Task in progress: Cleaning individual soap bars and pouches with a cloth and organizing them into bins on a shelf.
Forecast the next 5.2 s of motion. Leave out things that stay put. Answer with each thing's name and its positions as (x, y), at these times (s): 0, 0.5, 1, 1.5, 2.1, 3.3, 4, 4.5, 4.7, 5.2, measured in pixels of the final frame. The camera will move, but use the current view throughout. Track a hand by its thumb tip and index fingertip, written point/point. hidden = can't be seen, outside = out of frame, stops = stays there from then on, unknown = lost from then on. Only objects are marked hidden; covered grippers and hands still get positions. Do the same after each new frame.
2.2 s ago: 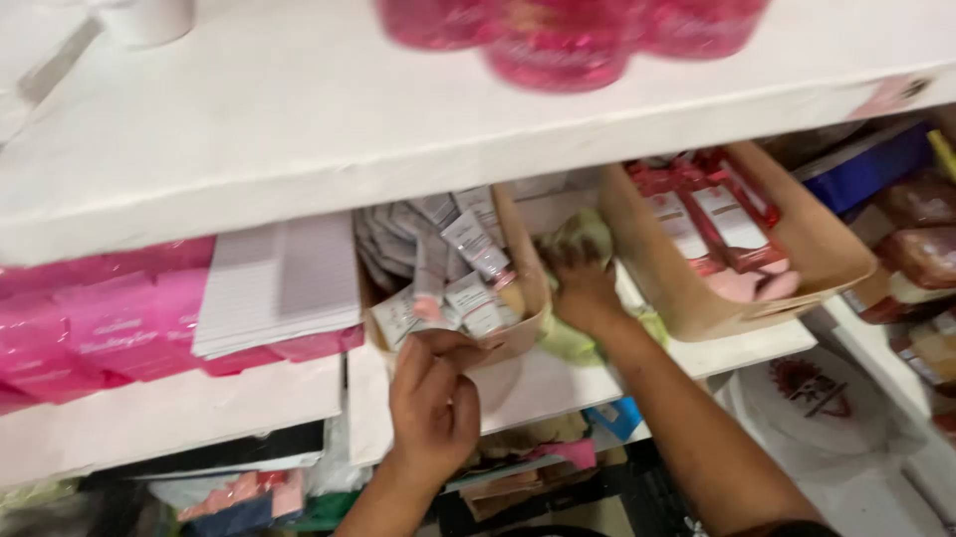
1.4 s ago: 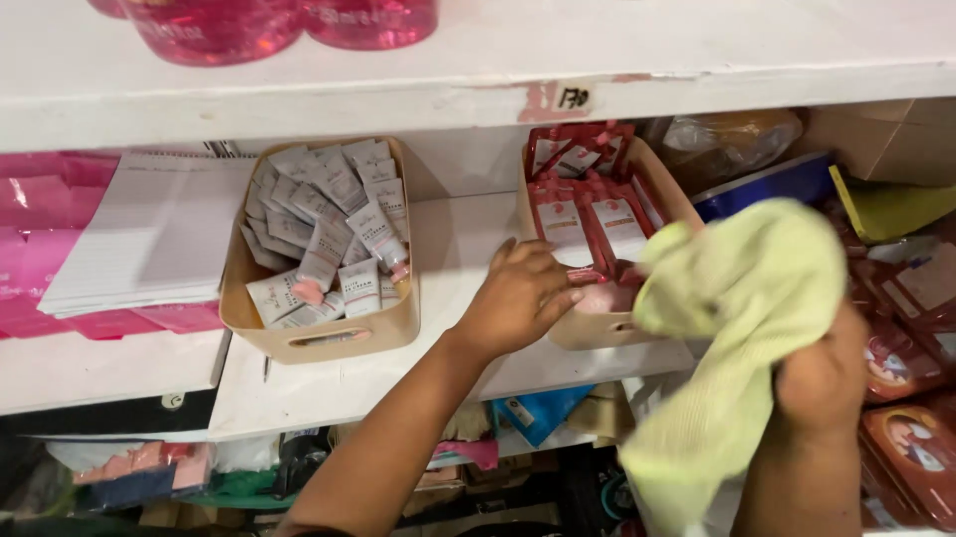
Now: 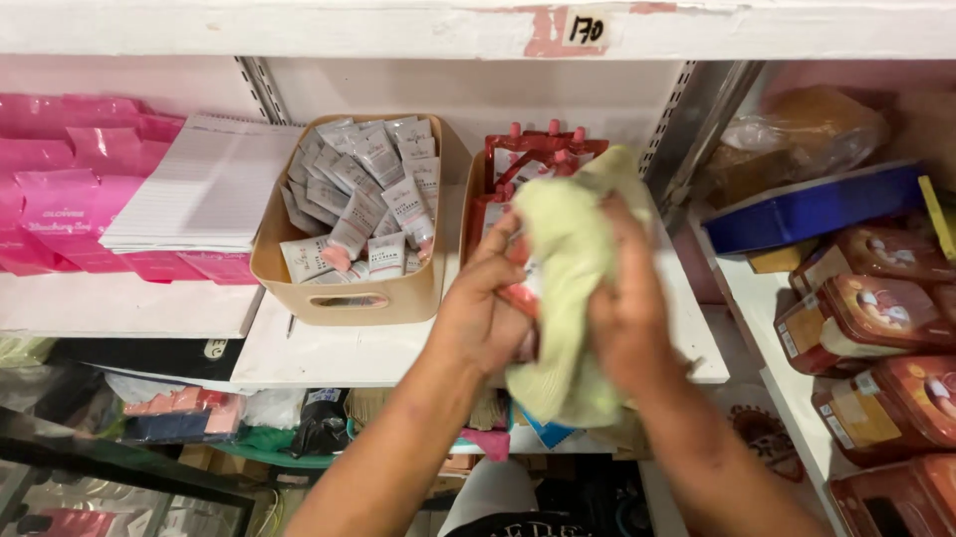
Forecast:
light green cloth: (571, 291) (553, 301) (570, 305) (588, 296) (536, 313) (614, 315) (616, 318) (614, 313) (612, 314) (545, 270)
red spouted pouch with white label: (523, 283) (514, 294) (518, 284) hidden hidden (411, 228) (408, 242) stops
red spouted pouch with white label: hidden hidden (505, 238) (505, 238) (505, 238) (505, 238) (505, 238) (522, 255) (551, 237) (560, 244)
left hand: (525, 276)/(535, 225) (483, 243)/(556, 235) (510, 276)/(545, 226) (563, 268)/(572, 227) (484, 244)/(537, 233) (395, 227)/(359, 168) (504, 271)/(522, 229) (528, 234)/(523, 225) (508, 218)/(516, 196) (488, 242)/(533, 202)
right hand: (595, 264)/(600, 212) (558, 243)/(565, 167) (587, 242)/(609, 177) (585, 309)/(628, 235) (540, 348)/(535, 269) (639, 263)/(642, 217) (640, 264)/(642, 220) (642, 262)/(649, 219) (640, 256)/(648, 208) (477, 368)/(498, 243)

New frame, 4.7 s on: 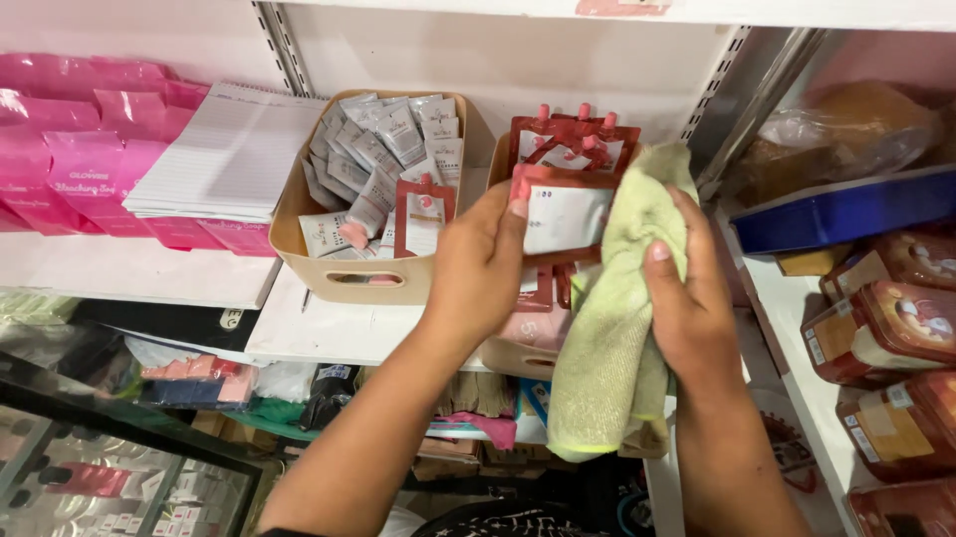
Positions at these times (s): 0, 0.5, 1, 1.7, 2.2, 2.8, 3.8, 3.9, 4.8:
light green cloth: (624, 306) (556, 257) (626, 311) (560, 271) (554, 275) (582, 308) (613, 333) (614, 335) (558, 284)
red spouted pouch with white label: (565, 216) (572, 226) (579, 234) (508, 275) (458, 220) (396, 155) (421, 217) stops
left hand: (520, 202)/(530, 179) (499, 225)/(547, 186) (541, 259)/(547, 200) (509, 232)/(561, 219) (511, 251)/(551, 228) (396, 193)/(369, 141) (531, 324)/(536, 256) (528, 315)/(539, 262) (506, 222)/(566, 197)
right hand: (657, 247)/(668, 197) (481, 355)/(509, 226) (653, 217)/(672, 159) (529, 276)/(560, 176) (524, 303)/(546, 215) (603, 253)/(630, 165) (634, 282)/(630, 240) (632, 285)/(626, 244) (534, 325)/(551, 234)

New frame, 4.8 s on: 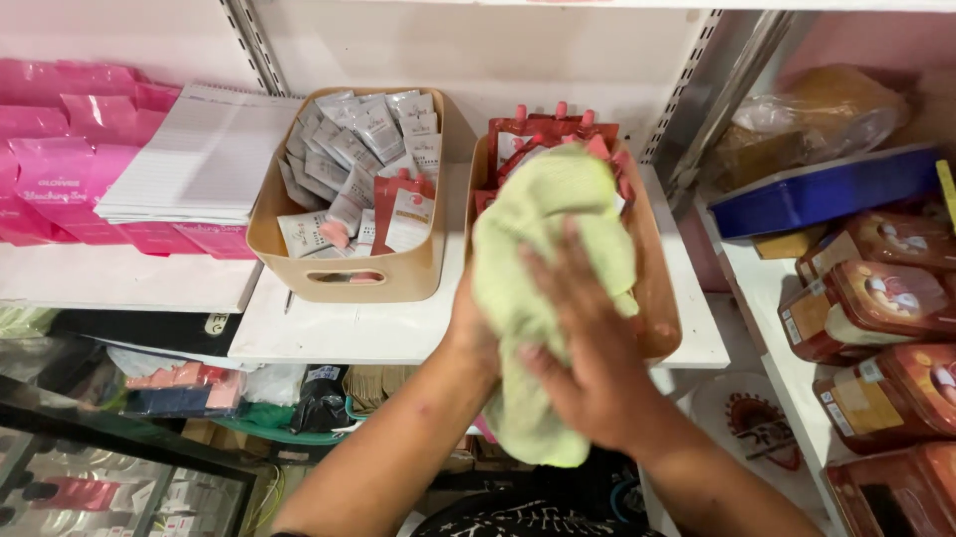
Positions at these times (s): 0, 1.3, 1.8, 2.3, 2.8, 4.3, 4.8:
light green cloth: (545, 291) (542, 320) (564, 352) (587, 339) (587, 341) (602, 327) (592, 297)
red spouted pouch with white label: hidden (519, 174) (515, 247) (332, 143) (396, 212) (387, 216) (387, 216)
red spouted pouch with white label: hidden hidden hidden (508, 243) (508, 243) (554, 216) (555, 223)
left hand: (493, 231)/(551, 204) (496, 242)/(521, 200) (526, 283)/(511, 205) (333, 181)/(330, 167) (407, 246)/(406, 225) (545, 220)/(502, 136) (495, 222)/(582, 207)
right hand: (523, 332)/(536, 242) (532, 358)/(514, 271) (582, 274)/(603, 189) (604, 284)/(608, 236) (604, 285)/(607, 237) (620, 281)/(669, 204) (541, 275)/(566, 182)

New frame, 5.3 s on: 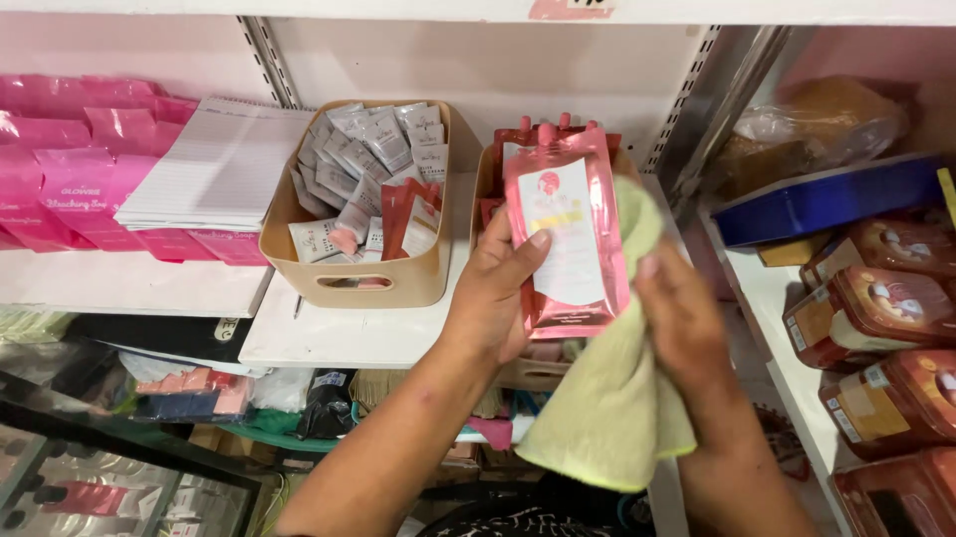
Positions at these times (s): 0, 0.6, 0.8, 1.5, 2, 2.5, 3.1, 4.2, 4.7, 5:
light green cloth: (615, 365) (585, 315) (553, 305) (581, 342) (584, 332) (617, 334) (654, 315) (580, 341) (532, 318) (561, 313)
red spouted pouch with white label: (565, 236) (573, 180) (554, 194) (572, 218) (381, 186) (377, 233) stops
red spouted pouch with white label: hidden hidden hidden hidden hidden (587, 266) (580, 218) (553, 218) (544, 184) (498, 291)
left hand: (545, 239)/(554, 199) (515, 236)/(572, 223) (458, 221)/(554, 214) (553, 250)/(558, 206) (360, 180)/(327, 138) (552, 223)/(546, 187) (567, 224)/(555, 210) (533, 240)/(558, 194) (498, 240)/(556, 222) (516, 248)/(574, 248)
right hand: (652, 256)/(639, 198) (552, 278)/(603, 185) (511, 362)/(504, 278) (585, 279)/(631, 194) (580, 287)/(618, 219) (642, 276)/(672, 220) (698, 262)/(724, 210) (619, 220)/(625, 197) (455, 364)/(515, 250) (524, 260)/(598, 166)

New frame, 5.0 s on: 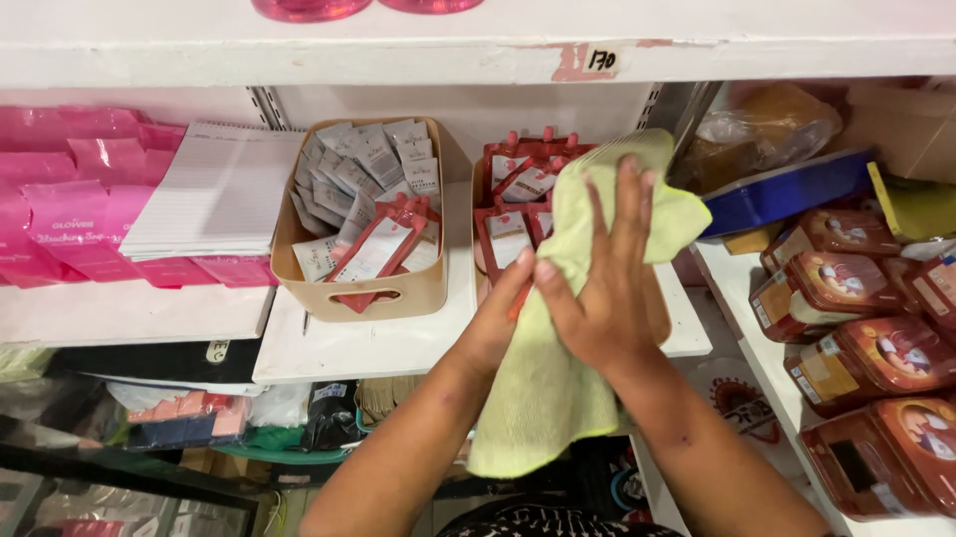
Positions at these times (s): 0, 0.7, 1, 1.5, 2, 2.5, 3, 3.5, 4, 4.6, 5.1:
light green cloth: (575, 306) (596, 311) (603, 306) (604, 311) (607, 307) (576, 290) (582, 313) (598, 358) (548, 320) (556, 317) (572, 318)
red spouted pouch with white label: (523, 291) (412, 170) (367, 232) (355, 237) stops
red spouted pouch with white label: (506, 239) (506, 239) (506, 239) (513, 235) (522, 231) (535, 280) (538, 287) (589, 268) (554, 212) (527, 300) (538, 226)
left hand: (525, 252)/(573, 248) (417, 195)/(423, 165) (406, 218)/(363, 180) (551, 282)/(540, 224) (536, 254)/(534, 234) (514, 247)/(543, 223) (479, 264)/(555, 229) (552, 309)/(554, 244) (479, 283)/(536, 260) (473, 280)/(536, 254) (480, 296)/(530, 257)
right hand: (540, 263)/(597, 179) (632, 244)/(641, 202) (641, 248)/(653, 207) (649, 248)/(647, 215) (649, 245)/(651, 209) (554, 293)/(570, 219) (556, 282)/(571, 212) (647, 254)/(633, 217) (507, 390)/(512, 292) (543, 351)/(516, 289) (533, 352)/(526, 277)

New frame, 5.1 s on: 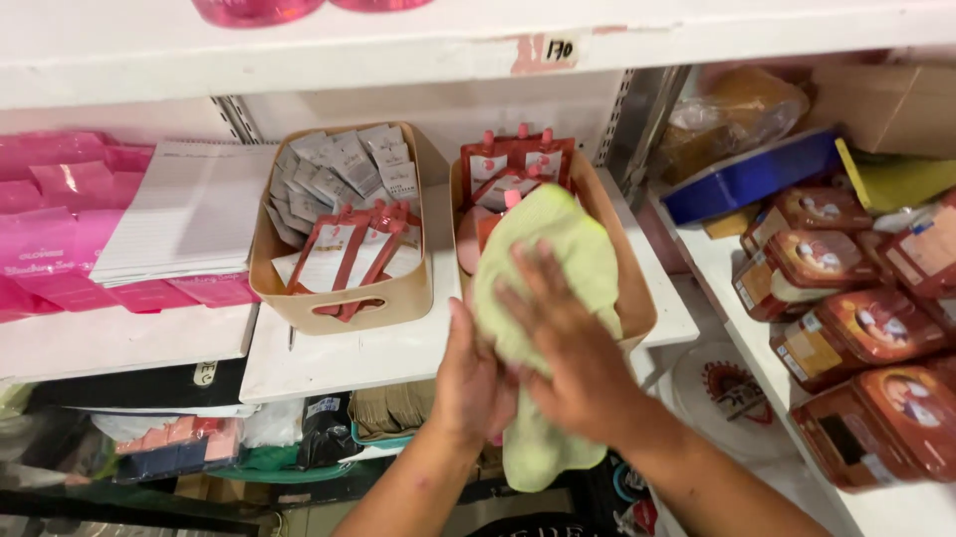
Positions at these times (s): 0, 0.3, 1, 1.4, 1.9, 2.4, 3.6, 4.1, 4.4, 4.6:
light green cloth: (545, 321) (567, 339) (588, 339) (585, 336) (593, 338) (593, 334) (614, 317) (602, 308) (619, 341) (597, 344)
red spouted pouch with white label: (505, 231) (529, 280) (378, 224) (400, 225) stops
red spouted pouch with white label: hidden hidden (546, 242) (546, 242) (547, 237) (546, 236) (562, 300) (563, 284) (574, 251) (590, 251)
left hand: (454, 304)/(504, 261) (524, 316)/(522, 257) (372, 244)/(329, 192) (441, 254)/(424, 226) (558, 298)/(570, 262) (571, 297)/(568, 271) (496, 294)/(565, 255) (561, 325)/(554, 237) (557, 290)/(533, 219) (562, 289)/(572, 231)
right hand: (509, 357)/(496, 283) (555, 302)/(556, 231) (612, 265)/(606, 234) (615, 267)/(606, 238) (627, 266)/(622, 231) (627, 267)/(621, 229) (581, 255)/(584, 188) (586, 271)/(586, 201) (634, 278)/(623, 230) (594, 354)/(595, 275)

